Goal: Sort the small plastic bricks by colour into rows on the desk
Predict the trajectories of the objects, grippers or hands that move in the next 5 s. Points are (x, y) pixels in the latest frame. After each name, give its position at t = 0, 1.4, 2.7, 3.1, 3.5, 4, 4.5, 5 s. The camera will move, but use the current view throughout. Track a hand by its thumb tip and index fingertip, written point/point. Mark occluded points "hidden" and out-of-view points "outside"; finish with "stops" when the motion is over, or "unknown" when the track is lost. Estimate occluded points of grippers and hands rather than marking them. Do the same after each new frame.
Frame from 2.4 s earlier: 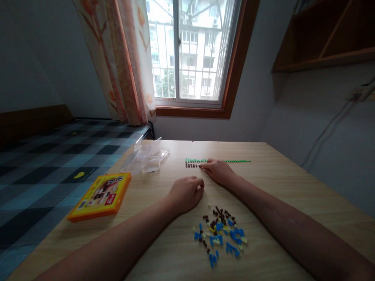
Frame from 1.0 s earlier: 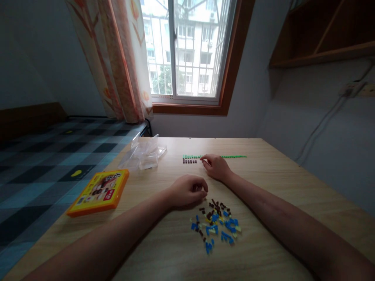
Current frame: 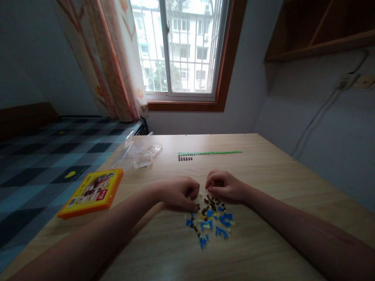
left hand: (196, 211)/(190, 200) (188, 219)/(185, 203) (197, 206)/(184, 202) (206, 208)/(188, 207) (204, 210)/(188, 207) (204, 199)/(189, 206) (196, 188)/(195, 189) (197, 200)/(186, 195)
right hand: (209, 190)/(208, 190) (216, 196)/(215, 196) (215, 197)/(212, 197) (215, 198)/(212, 198) (217, 198)/(213, 198) (216, 197)/(212, 197) (217, 194)/(208, 197) (216, 192)/(208, 194)

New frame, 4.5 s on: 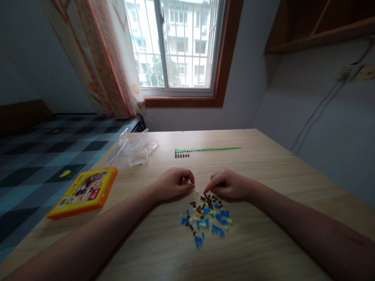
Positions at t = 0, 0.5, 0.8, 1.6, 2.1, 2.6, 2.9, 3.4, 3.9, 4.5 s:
small brown brick: (204, 194) (205, 189) (206, 184) (204, 176) stops
small brown brick: hidden hidden hidden hidden hidden (197, 210) (205, 183) (193, 180) stops
small brown brick: hidden hidden hidden hidden hidden hidden hidden (199, 209) (190, 194) (200, 178)
left hand: (193, 186)/(192, 187) (194, 197)/(182, 193) (193, 203)/(182, 196) (187, 197)/(190, 197) (187, 197)/(190, 197) (192, 182)/(195, 185) (193, 183)/(197, 184) (192, 182)/(193, 182) (188, 179)/(190, 176) (186, 181)/(193, 183)
right hand: (214, 191)/(204, 194) (213, 189)/(205, 192) (210, 186)/(206, 186) (206, 176)/(203, 174) (214, 186)/(213, 185) (207, 211)/(201, 214) (213, 185)/(209, 186) (207, 209)/(199, 211) (201, 204)/(192, 197) (214, 171)/(212, 178)

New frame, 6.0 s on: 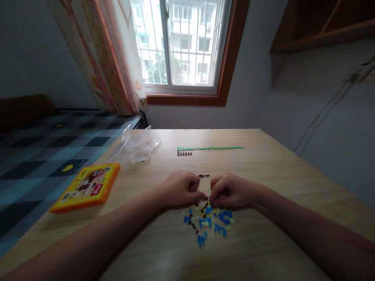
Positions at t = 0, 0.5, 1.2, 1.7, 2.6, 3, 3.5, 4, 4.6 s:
left hand: (202, 197)/(189, 193) (206, 206)/(193, 199) (207, 197)/(194, 195) (203, 190)/(192, 192) (204, 193)/(206, 194) (204, 190)/(206, 193) (193, 171)/(195, 173) (194, 177)/(199, 177) (192, 177)/(191, 179)
right hand: (215, 208)/(210, 206) (214, 201)/(210, 198) (214, 194)/(213, 192) (214, 192)/(213, 191) (214, 189)/(210, 191) (214, 185)/(210, 188) (214, 174)/(211, 175) (211, 177)/(209, 178) (218, 170)/(210, 167)

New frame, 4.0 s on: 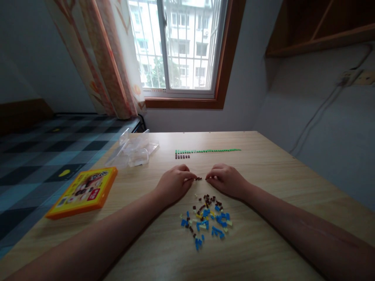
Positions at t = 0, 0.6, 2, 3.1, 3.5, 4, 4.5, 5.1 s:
small brown brick: (206, 179) (209, 176) (204, 170) (192, 156) stops
left hand: (192, 180)/(197, 180) (190, 180)/(189, 181) (192, 176)/(189, 179) (190, 178)/(190, 179) stops
right hand: (209, 180)/(207, 181) (216, 172)/(208, 170) (206, 171)/(204, 173) (197, 159)/(192, 158) (194, 159)/(191, 159) (195, 158)/(191, 157) (198, 168)/(197, 169) (203, 181)/(200, 181)

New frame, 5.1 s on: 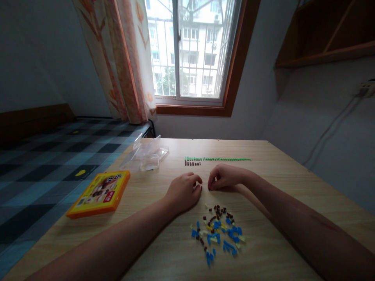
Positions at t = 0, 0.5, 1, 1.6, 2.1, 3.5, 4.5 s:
small brown brick: (201, 187) (201, 188) (201, 188) (201, 188) (201, 188) (201, 187) (205, 174)
small brown brick: (209, 188) (209, 184) (208, 182) (208, 182) (209, 182) (203, 163) (202, 164)
left hand: (198, 187)/(202, 185) (197, 186)/(201, 184) (197, 186)/(202, 185) (197, 186)/(201, 185) (197, 186)/(202, 185) (198, 186)/(202, 185) (194, 180)/(198, 180)
right hand: (212, 189)/(209, 189) (211, 182)/(210, 182) (212, 181)/(209, 182) (212, 184)/(210, 183) (211, 183)/(209, 184) (207, 165)/(203, 164) (207, 174)/(206, 174)

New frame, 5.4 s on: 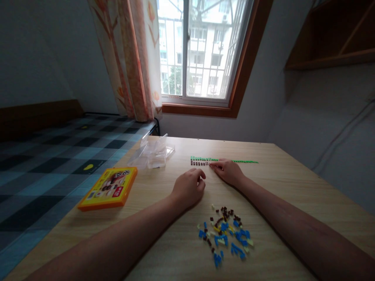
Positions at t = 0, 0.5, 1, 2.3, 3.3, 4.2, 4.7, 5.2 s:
left hand: (200, 181)/(205, 180) (201, 181)/(204, 180) (201, 182)/(205, 181) (216, 205)/(216, 201) (217, 205)/(219, 207) (217, 216)/(211, 210) (214, 214)/(208, 209) (216, 217)/(210, 211)
right hand: (212, 166)/(210, 166) (212, 165)/(209, 164) (212, 165)/(209, 164) (225, 193)/(222, 192) (235, 213)/(228, 215) (236, 217)/(228, 220) (232, 215)/(233, 222) (231, 216)/(234, 222)

